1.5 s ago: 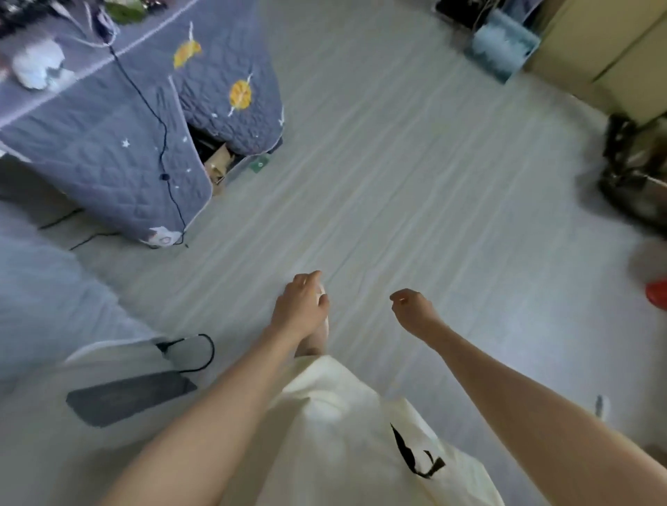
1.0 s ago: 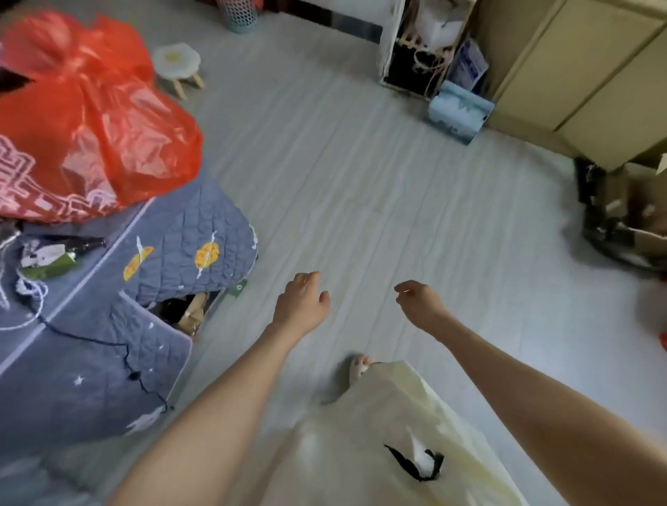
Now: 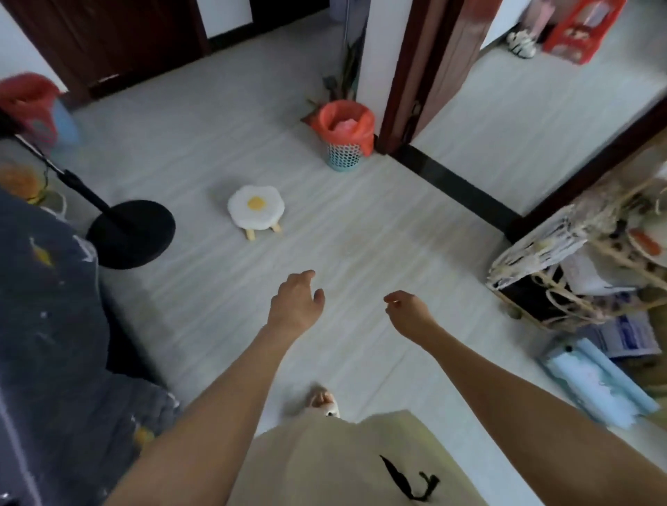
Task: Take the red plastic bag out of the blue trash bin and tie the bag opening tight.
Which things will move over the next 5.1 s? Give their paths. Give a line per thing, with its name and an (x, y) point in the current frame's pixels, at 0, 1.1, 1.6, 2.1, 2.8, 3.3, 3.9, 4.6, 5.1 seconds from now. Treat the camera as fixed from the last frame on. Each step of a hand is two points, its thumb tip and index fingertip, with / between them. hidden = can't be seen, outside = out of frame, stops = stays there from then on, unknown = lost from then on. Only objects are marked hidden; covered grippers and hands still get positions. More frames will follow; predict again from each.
red plastic trash bag: (345, 125) (345, 125) (345, 125) (346, 138) (343, 130) (340, 133) (342, 132) (343, 109) (335, 60)
left hand: (319, 289)/(310, 270) (281, 28)/(283, 30) (321, 44)/(325, 46) (353, 103)/(350, 107) (352, 102)/(354, 97) (322, 110)/(322, 108) (328, 110)/(328, 103) (336, 91)/(342, 87) (338, 45)/(343, 30)
right hand: (391, 306)/(383, 299) (325, 55)/(322, 60) (349, 67)/(350, 72) (370, 109)/(378, 116) (358, 108)/(360, 101) (358, 131)/(366, 132) (362, 130)/(369, 130) (363, 101)/(360, 100) (364, 55)/(366, 46)

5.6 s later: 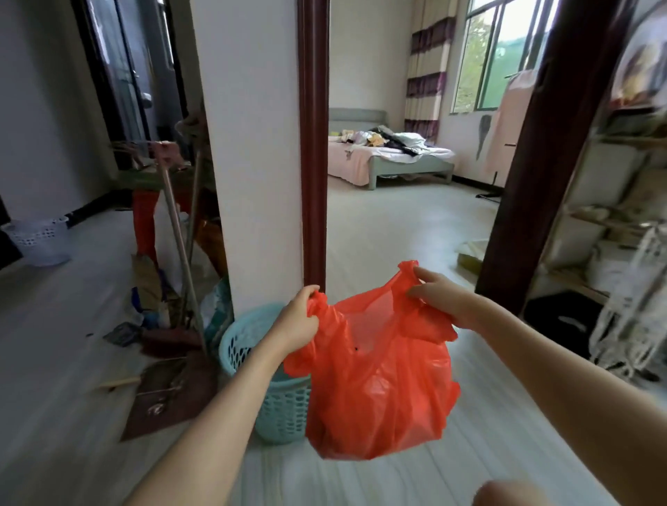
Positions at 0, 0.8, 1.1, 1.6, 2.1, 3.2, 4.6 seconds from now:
red plastic trash bag: (377, 376) (433, 455) (432, 450) (431, 454) (424, 439) (438, 423) (429, 440)
left hand: (309, 316)/(319, 284) (397, 353)/(394, 335) (390, 372)/(360, 342) (400, 418)/(393, 372) (377, 356)/(386, 365) (401, 380)/(399, 375) (409, 369)/(416, 375)
right hand: (407, 293)/(398, 267) (521, 359)/(509, 346) (512, 372)/(530, 354) (488, 462)/(494, 394) (484, 372)/(480, 374) (498, 400)/(492, 387) (458, 411)/(450, 423)

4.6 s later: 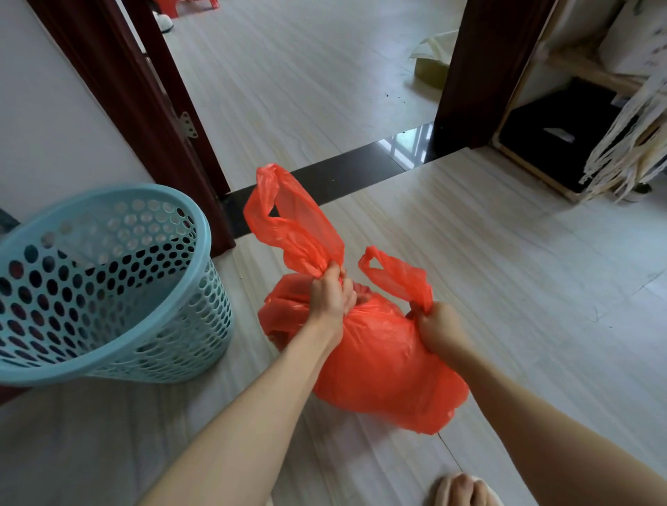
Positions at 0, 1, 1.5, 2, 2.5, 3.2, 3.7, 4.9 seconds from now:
red plastic trash bag: (373, 355) (383, 369) (381, 377) (372, 374) (365, 366) (356, 361) (363, 367) (377, 357)
left hand: (335, 262)/(344, 274) (342, 301)/(348, 297) (336, 303)/(344, 304) (347, 296)/(346, 300) (360, 321)/(362, 304) (354, 298)/(350, 288) (374, 309)/(374, 290) (295, 313)/(327, 314)
right hand: (415, 302)/(404, 319) (397, 297)/(389, 297) (401, 303)/(404, 300) (370, 309)/(363, 308) (373, 292)/(378, 279) (371, 310)/(367, 314) (380, 311)/(369, 318) (428, 321)/(407, 316)

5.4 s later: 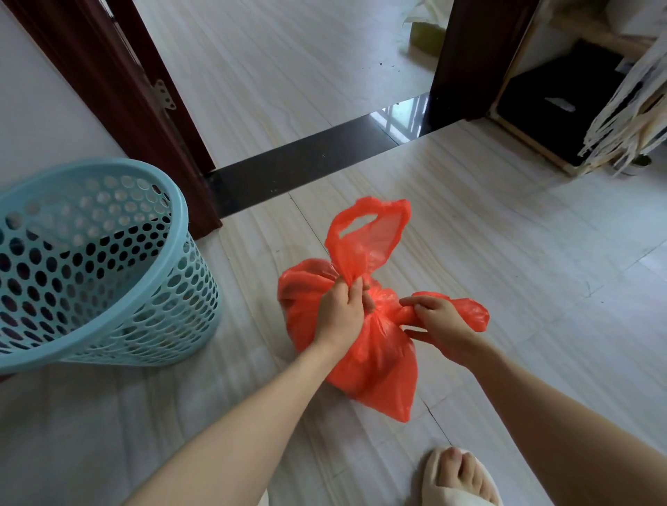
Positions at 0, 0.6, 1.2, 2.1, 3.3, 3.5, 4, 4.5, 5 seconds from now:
red plastic trash bag: (360, 339) (347, 356) (361, 359) (348, 320) (314, 342) (322, 314) (332, 356) (331, 355) (316, 379)
left hand: (360, 275)/(368, 290) (362, 307)/(334, 306) (355, 307)/(362, 337) (329, 299)/(345, 295) (297, 275)/(306, 271) (293, 277)/(294, 274) (317, 289)/(322, 289) (307, 271)/(322, 295) (268, 300)/(270, 310)
right hand: (418, 307)/(395, 303) (443, 248)/(428, 243) (420, 274)/(405, 269) (483, 294)/(472, 289) (344, 326)/(353, 322) (340, 344)/(343, 349) (326, 305)/(333, 299) (338, 302)/(348, 314) (341, 362)/(347, 360)

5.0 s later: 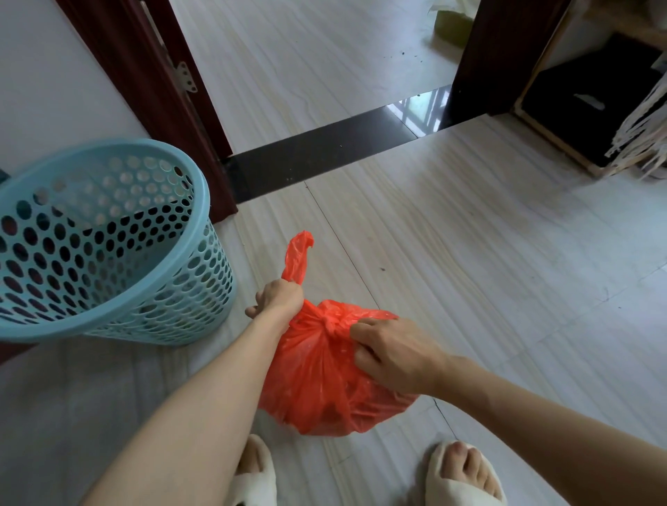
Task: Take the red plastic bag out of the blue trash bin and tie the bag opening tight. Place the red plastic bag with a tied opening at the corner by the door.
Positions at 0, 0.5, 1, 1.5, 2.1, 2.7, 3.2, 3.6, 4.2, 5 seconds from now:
red plastic trash bag: (328, 367) (372, 354) (439, 345) (587, 365) hidden hidden hidden hidden hidden hidden
left hand: (283, 287)/(284, 297) (371, 271)/(341, 282) (361, 286)/(351, 241) (541, 281)/(496, 243) unknown
right hand: (357, 351)/(362, 350) (437, 323)/(446, 328) (501, 289)/(482, 286) outside unknown

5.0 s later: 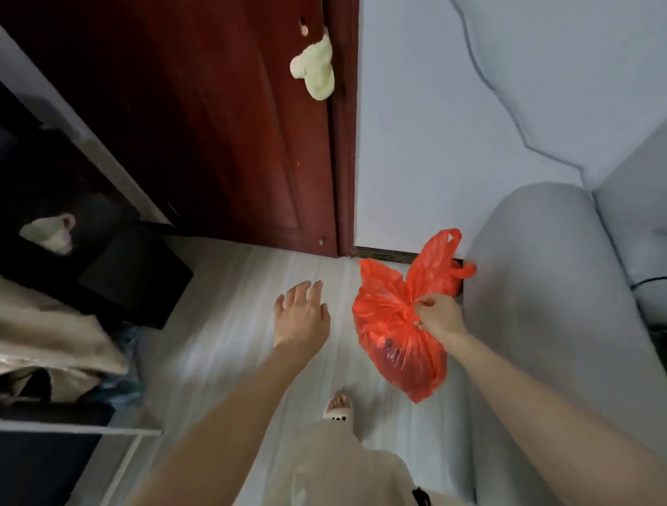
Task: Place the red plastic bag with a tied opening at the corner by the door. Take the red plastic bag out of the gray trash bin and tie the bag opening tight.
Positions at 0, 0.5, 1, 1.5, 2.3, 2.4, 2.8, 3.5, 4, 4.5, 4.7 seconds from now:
red plastic trash bag: (396, 329) (398, 240) (384, 263) (383, 274) (383, 274) (383, 274) hidden hidden hidden hidden hidden
left hand: (321, 303)/(316, 278) (375, 196)/(376, 176) (369, 229)/(379, 210) (372, 227)/(383, 208) (431, 417)/(452, 409) outside outside unknown
right hand: (416, 309)/(404, 309) (405, 228)/(402, 223) (389, 261)/(388, 259) (392, 264)/(392, 263) (437, 490)/(452, 487) outside outside unknown

